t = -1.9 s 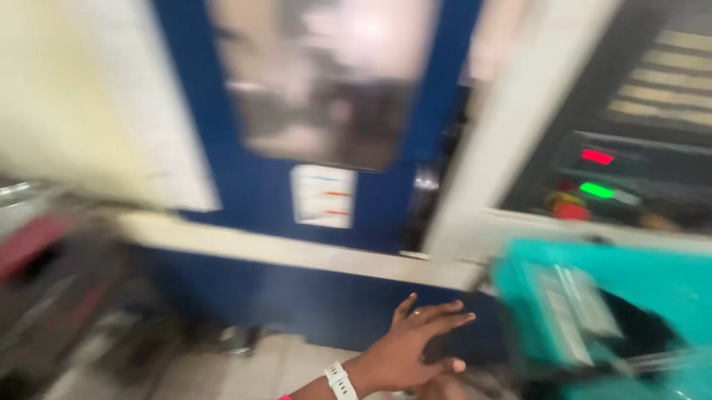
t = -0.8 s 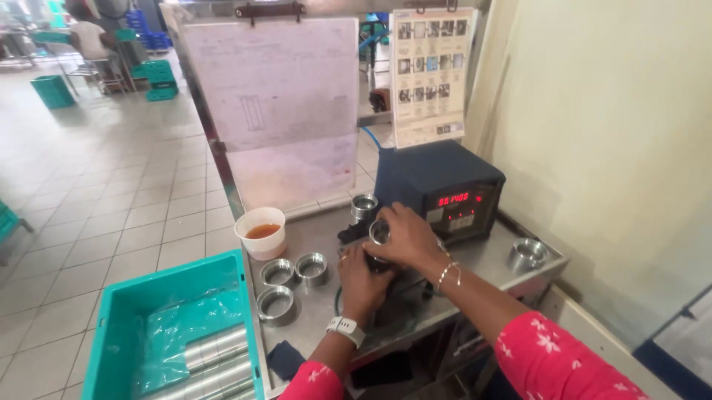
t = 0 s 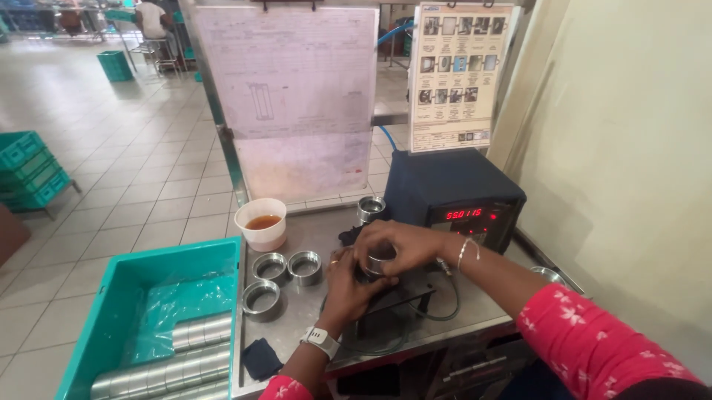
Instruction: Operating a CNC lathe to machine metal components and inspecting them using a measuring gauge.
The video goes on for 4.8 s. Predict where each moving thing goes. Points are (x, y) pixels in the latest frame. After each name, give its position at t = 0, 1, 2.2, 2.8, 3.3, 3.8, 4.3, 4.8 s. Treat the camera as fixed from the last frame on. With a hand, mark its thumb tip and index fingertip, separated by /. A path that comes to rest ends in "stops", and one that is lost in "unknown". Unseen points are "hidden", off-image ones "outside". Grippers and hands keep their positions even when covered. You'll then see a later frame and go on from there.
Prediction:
machined metal ring: (378, 258) (389, 254) (381, 198) (169, 333) (215, 311) (189, 301) (170, 334) (137, 336)
machined metal ring: (261, 299) (261, 299) (261, 299) (261, 299) (261, 299) (261, 299) (252, 296) (226, 297)
small dark blue cloth: (261, 360) hidden hidden (259, 355) (248, 318) (217, 299) (247, 300) (253, 293)
left hand: (393, 283)/(366, 248) (391, 274)/(398, 230) (388, 234)/(379, 194) (164, 310)/(179, 304) (221, 332)/(220, 291) (196, 306)/(194, 281) (179, 326)/(161, 321) (229, 323)/(216, 267)
right hand: (379, 270)/(365, 255) (481, 294)/(475, 297) (468, 295)/(464, 294) (275, 377)/(264, 365) (239, 304)/(246, 293) (206, 293)/(214, 272) (252, 308)/(247, 287) (249, 274)/(248, 267)

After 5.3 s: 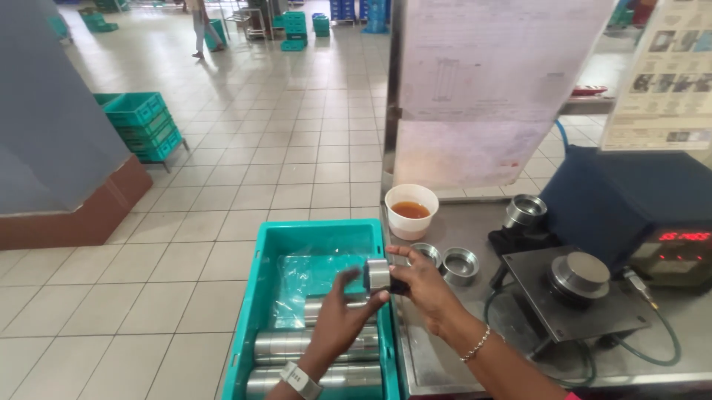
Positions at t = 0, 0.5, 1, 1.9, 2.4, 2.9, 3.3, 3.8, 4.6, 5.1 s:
machined metal ring: (377, 274) (309, 286) hidden hidden hidden hidden hidden hidden hidden hidden
machined metal ring: (424, 256) (421, 261) (418, 266) (325, 283) hidden hidden hidden hidden hidden hidden
machined metal ring: (459, 266) (459, 266) (459, 266) (459, 266) (457, 259) (384, 296) (374, 302) (385, 311) (285, 289) hidden
small dark blue cloth: (397, 282) (397, 253) (436, 256) (387, 276) (457, 252) (392, 299) (396, 302) (366, 308) (436, 300) (436, 340)
left hand: (387, 306)/(353, 267) (316, 277)/(316, 284) (330, 304)/(307, 274) (341, 279)/(331, 271) (324, 290)/(301, 269) (400, 306)/(382, 270) (392, 335)/(370, 279) (399, 332)/(375, 280) (297, 307)/(294, 276) (278, 324)/(282, 306)
right hand: (390, 268)/(385, 253) (407, 256)/(405, 237) (424, 255)/(427, 239) (411, 270)/(405, 242) (455, 265)/(460, 239) (411, 283)/(401, 266) (404, 292)/(407, 265) (391, 294)/(387, 268) (456, 302)/(458, 263) (440, 390)/(440, 354)

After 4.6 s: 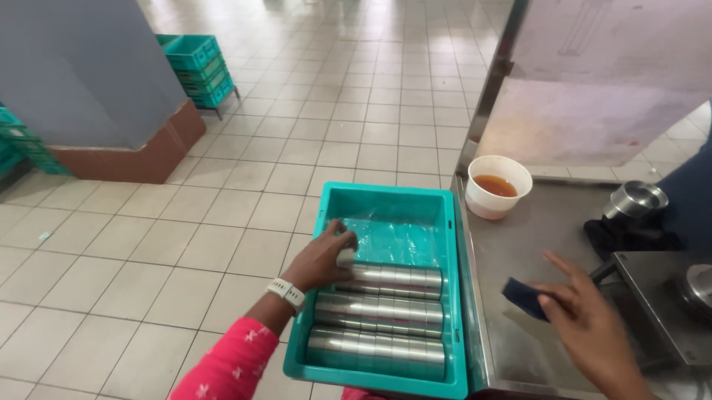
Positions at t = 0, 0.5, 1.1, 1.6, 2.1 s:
small dark blue cloth: (525, 298) (524, 342) outside hidden hidden
left hand: (356, 275)/(355, 243) (329, 286)/(334, 268) outside unknown
right hand: (539, 299)/(546, 256) (511, 389)/(514, 352) unknown

